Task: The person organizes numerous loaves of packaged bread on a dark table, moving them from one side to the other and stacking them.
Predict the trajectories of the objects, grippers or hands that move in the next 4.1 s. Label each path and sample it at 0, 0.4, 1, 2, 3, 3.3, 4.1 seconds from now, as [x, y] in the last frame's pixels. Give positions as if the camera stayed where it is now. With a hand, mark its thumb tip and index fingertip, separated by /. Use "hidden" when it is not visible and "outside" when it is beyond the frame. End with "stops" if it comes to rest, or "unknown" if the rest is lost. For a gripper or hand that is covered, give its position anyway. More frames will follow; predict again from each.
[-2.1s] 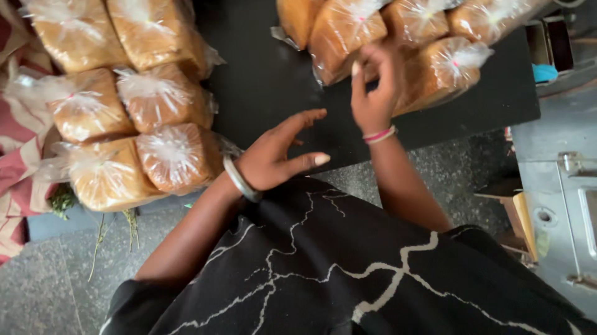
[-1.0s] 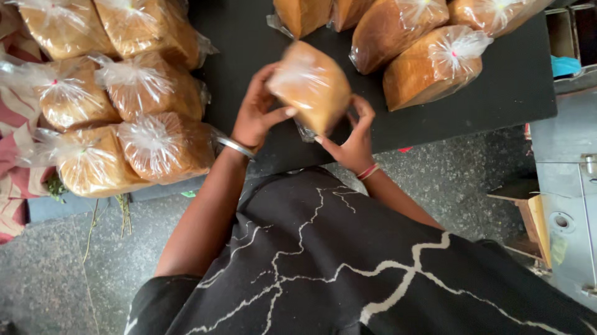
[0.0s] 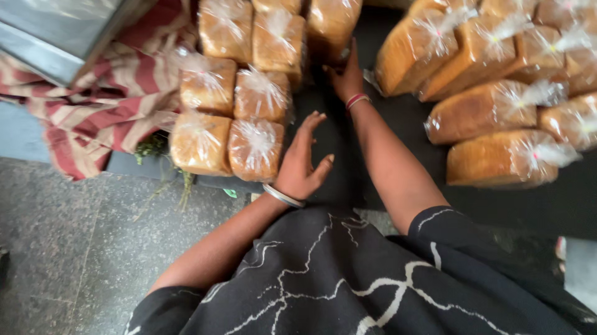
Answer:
bagged golden bread loaf: [332, 25] outside stops
bagged bread loaf with pink tie: [414, 52] [401, 52] [336, 81] [320, 65] stops
bagged brown bread loaf with pink tie: [502, 158] [502, 158] [502, 158] [502, 158] [413, 145] [326, 102] [291, 86]
bagged brown bread loaf: [483, 111] [483, 111] [483, 111] [483, 111] [483, 111] [483, 111] [467, 89]
left hand: [330, 159]/[321, 114] [349, 155]/[340, 114] [333, 146]/[306, 103] [351, 151]/[324, 110] [373, 187]/[363, 138] [315, 150]/[308, 138] [320, 148]/[306, 137]
right hand: [326, 71]/[352, 40] [390, 50]/[449, 30] [361, 131]/[365, 77] [433, 123]/[450, 109] [396, 179]/[406, 164] [326, 143]/[336, 132] [467, 88]/[536, 71]

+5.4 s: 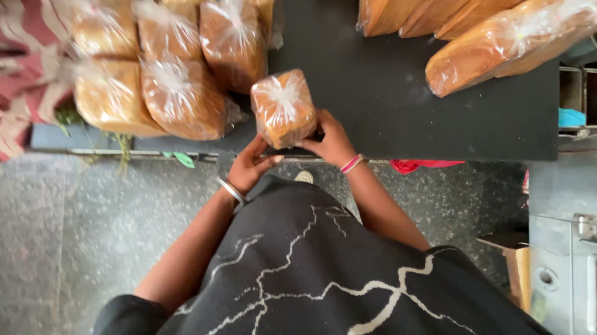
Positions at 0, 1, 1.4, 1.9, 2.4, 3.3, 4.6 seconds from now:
bagged brown bread loaf: [283, 109] [204, 126] [204, 126] [204, 126] [204, 126] [204, 126] [203, 133]
bagged pale yellow bread loaf: [112, 97] [112, 97] [112, 97] [112, 97] [112, 97] [112, 97] [66, 127]
bagged brown bread loaf: [182, 99] [182, 99] [182, 99] [182, 99] [182, 99] [182, 99] [150, 127]
left hand: [276, 161]/[266, 130] [251, 155]/[244, 136] [266, 157]/[272, 153] [281, 148]/[266, 114] [276, 145]/[250, 113] [172, 149]/[108, 142] [106, 155]/[80, 139]
right hand: [298, 142]/[303, 113] [283, 135]/[309, 99] [330, 132]/[333, 123] [303, 96]/[323, 70] [259, 56]/[257, 41] [274, 5]/[237, 0] [244, 133]/[230, 121]

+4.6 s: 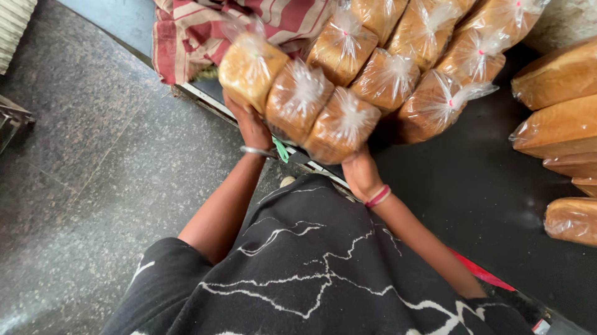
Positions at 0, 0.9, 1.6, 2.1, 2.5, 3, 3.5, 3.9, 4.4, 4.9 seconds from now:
bagged brown bread loaf: [341, 126] [274, 68] [286, 77] stops
bagged pale yellow bread loaf: [250, 71] [178, 20] [233, 37] stops
bagged brown bread loaf: [298, 100] [224, 42] [320, 120] stops
bagged golden bread loaf: [558, 128] [558, 128] [558, 128] [558, 128] [558, 128] outside outside outside [562, 195] [394, 156]
bagged golden bread loaf: [571, 221] [571, 221] [571, 221] [571, 221] [571, 221] [585, 183] outside outside [550, 177] [414, 173]
left hand: [248, 104]/[229, 81] [200, 59]/[178, 53] [333, 156]/[326, 138] [552, 195]/[566, 176] outside outside outside outside [551, 221]/[552, 151] [415, 189]/[391, 152]
right hand: [356, 140]/[346, 124] [296, 76]/[280, 75] [422, 169]/[403, 160] outside outside outside outside outside [539, 216]/outside [415, 217]/[483, 186]

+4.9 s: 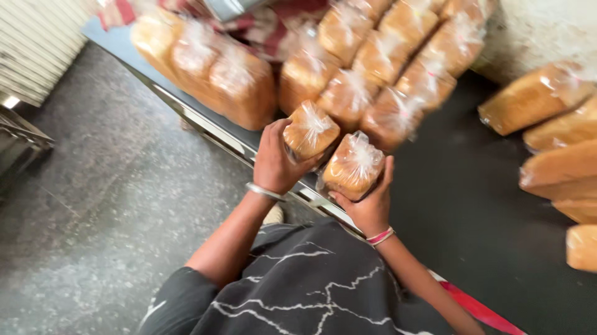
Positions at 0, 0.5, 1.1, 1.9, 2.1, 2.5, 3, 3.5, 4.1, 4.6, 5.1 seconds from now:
bagged brown bread loaf: [243, 87] [243, 87] [221, 73] [186, 51] [185, 40] [175, 41] stops
bagged pale yellow bread loaf: [157, 39] [157, 39] [100, 29] outside outside outside hidden hidden hidden hidden hidden
bagged brown bread loaf: [197, 60] [197, 60] [160, 45] [139, 25] [142, 11] [136, 18] stops
bagged golden bread loaf: [310, 133] [304, 126] [255, 103] [223, 82] [225, 72] stops
bagged golden bread loaf: [354, 167] [348, 149] [295, 118] [263, 95] [263, 94] [273, 98] stops
bagged golden bread loaf: [560, 167] [560, 167] [560, 167] [560, 167] [560, 167] [560, 167] [560, 167] [560, 167] outside outside [520, 175]
bagged golden bread loaf: [582, 248] [582, 248] [582, 248] [582, 248] [582, 248] [582, 248] [582, 248] [582, 248] outside outside outside
left hand: [320, 158]/[290, 118] [210, 105]/[175, 96] [138, 55]/[110, 52] [137, 74]/[139, 60] [164, 67]/[154, 59] [207, 98]/[205, 90] [321, 150]/[318, 137] [486, 216]/[484, 223] outside outside [534, 166]/[553, 156]
right hand: [334, 194]/[389, 161] [318, 175]/[327, 167] [269, 150]/[273, 145] [250, 131]/[283, 99] [251, 136]/[283, 104] [305, 150]/[310, 133] [416, 190]/[417, 181] [582, 261]/[585, 255] outside outside outside

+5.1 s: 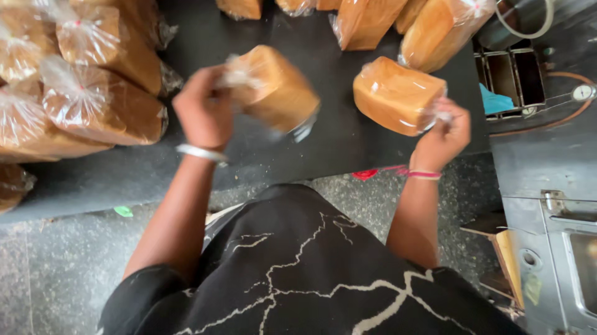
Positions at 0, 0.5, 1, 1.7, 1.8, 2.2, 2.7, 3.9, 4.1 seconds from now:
bagged golden bread loaf: [272, 89] [127, 173] [9, 176] outside stops
bagged golden bread loaf: [398, 96] [284, 113] [116, 169] [49, 179] [49, 179] [69, 177] outside stops
bagged golden bread loaf: [366, 23] [366, 23] [366, 23] [366, 23] [366, 23] [366, 23] [366, 23] [349, 42] [349, 43]
left hand: [226, 88]/[227, 70] [56, 169]/[56, 161] outside outside outside [26, 207]/[39, 209] [157, 206]/[170, 215] [189, 177]/[195, 186] [161, 189]/[171, 196]
right hand: [435, 113]/[436, 104] [274, 120]/[263, 127] [101, 150]/[93, 155] [102, 178]/[109, 136] [131, 176]/[145, 141] [139, 203]/[144, 194] [263, 131]/[263, 131] [364, 8]/outside [362, 9]/[384, 7]

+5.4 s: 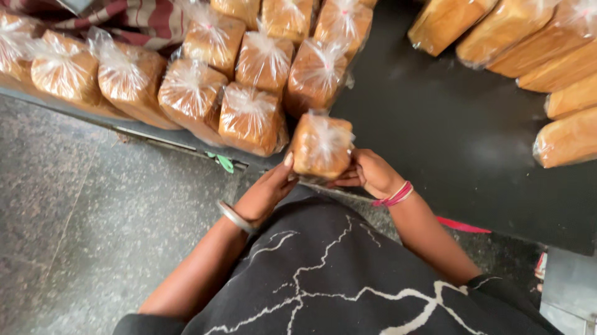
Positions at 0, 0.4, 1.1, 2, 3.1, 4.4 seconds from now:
bagged golden bread loaf: [322, 146] [301, 124] stops
bagged golden bread loaf: [567, 139] [567, 139] [567, 139] outside outside [418, 81]
left hand: [288, 161]/[300, 153] [277, 174]/[278, 157] [290, 166]/[296, 164] [322, 142]/[320, 143] [335, 149]/[329, 154] [336, 158]/[331, 155]
right hand: [351, 144]/[332, 159] [337, 139]/[318, 141] [401, 33]/[391, 17] [568, 117]/outside [579, 122]/outside [386, 139]/[434, 93]

